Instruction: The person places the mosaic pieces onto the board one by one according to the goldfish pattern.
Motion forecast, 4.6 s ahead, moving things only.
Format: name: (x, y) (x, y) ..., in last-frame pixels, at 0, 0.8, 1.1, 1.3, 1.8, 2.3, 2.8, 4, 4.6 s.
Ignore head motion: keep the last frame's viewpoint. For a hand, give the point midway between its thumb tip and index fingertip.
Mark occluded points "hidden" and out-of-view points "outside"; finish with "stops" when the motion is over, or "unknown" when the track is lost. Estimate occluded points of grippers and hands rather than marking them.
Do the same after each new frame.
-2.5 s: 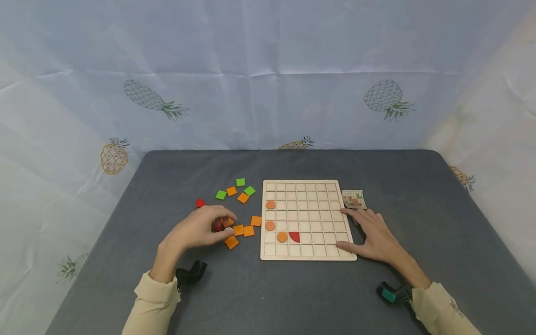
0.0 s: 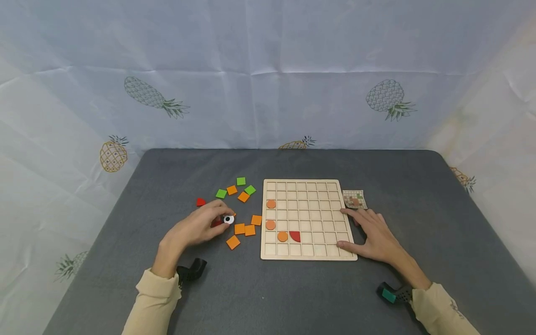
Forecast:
white round eye piece: (229, 220) (246, 203) (257, 198) (269, 197) (282, 208) (290, 214) (294, 221) stops
left hand: (229, 225) (247, 207) (259, 203) (270, 203) (284, 212) (293, 219) (298, 226) stops

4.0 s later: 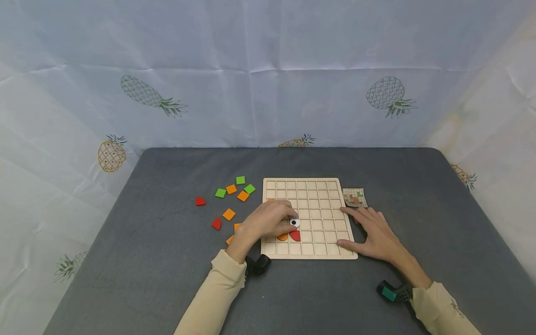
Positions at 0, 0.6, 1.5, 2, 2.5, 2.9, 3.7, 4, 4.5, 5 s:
orange square tile: (229, 240) (229, 240) (229, 240) (229, 240) (229, 240) (229, 240) (233, 240) (233, 236) (234, 232) (252, 216)
left hand: (298, 228) (298, 228) (288, 215) (251, 222) (237, 239) (235, 245) (234, 244) (235, 241) (236, 237) (256, 221)

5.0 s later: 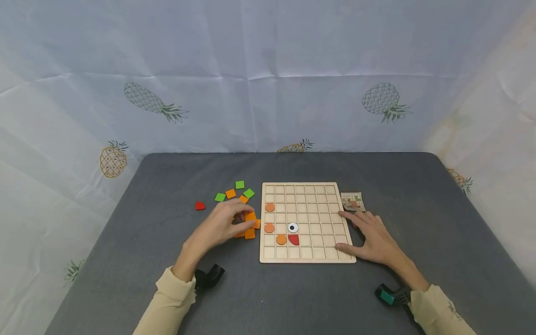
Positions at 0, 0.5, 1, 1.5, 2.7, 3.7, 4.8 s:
orange square tile: (250, 216) (272, 197) (287, 198) (292, 206) (291, 214) stops
left hand: (254, 223) (276, 203) (292, 202) (297, 210) (297, 218) (297, 219) (273, 200)

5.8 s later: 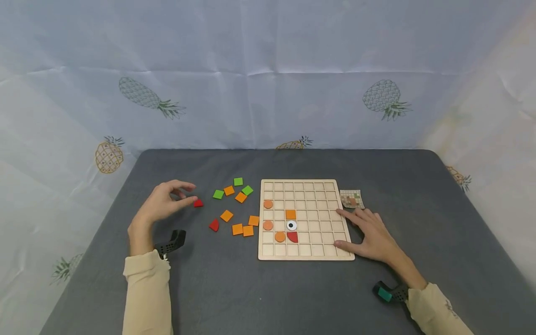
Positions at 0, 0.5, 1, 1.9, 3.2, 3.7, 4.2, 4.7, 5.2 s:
red quarter-circle tile: (198, 203) (198, 203) (200, 206) (207, 208) (209, 201) (210, 192) (219, 186) (245, 180) (277, 184)
left hand: (191, 195) (196, 207) (198, 208) (206, 211) (209, 206) (211, 196) (219, 190) (248, 184) (281, 187)

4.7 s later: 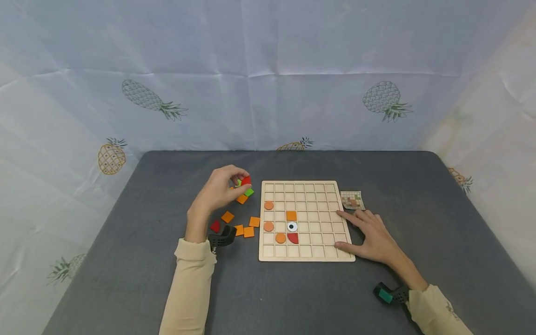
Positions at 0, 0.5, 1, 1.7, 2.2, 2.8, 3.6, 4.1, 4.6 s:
red quarter-circle tile: (245, 181) (278, 185) (288, 195) (289, 202) stops
left hand: (248, 184) (281, 188) (293, 199) (295, 205) stops

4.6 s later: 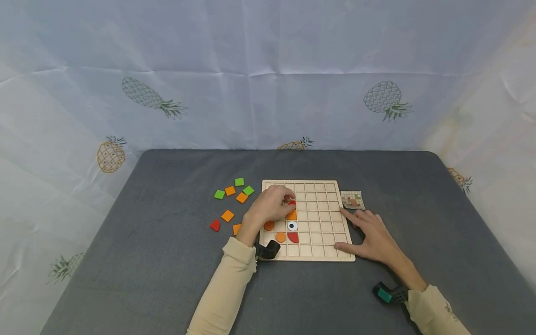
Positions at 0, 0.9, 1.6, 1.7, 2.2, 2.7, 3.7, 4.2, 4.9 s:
orange square tile: (228, 216) (228, 216) (228, 216) (228, 216) (229, 216) (228, 213) (239, 199) (252, 188) (292, 183)
left hand: (295, 204) (241, 205) (227, 220) (228, 221) (228, 220) (228, 218) (239, 204) (253, 193) (295, 187)

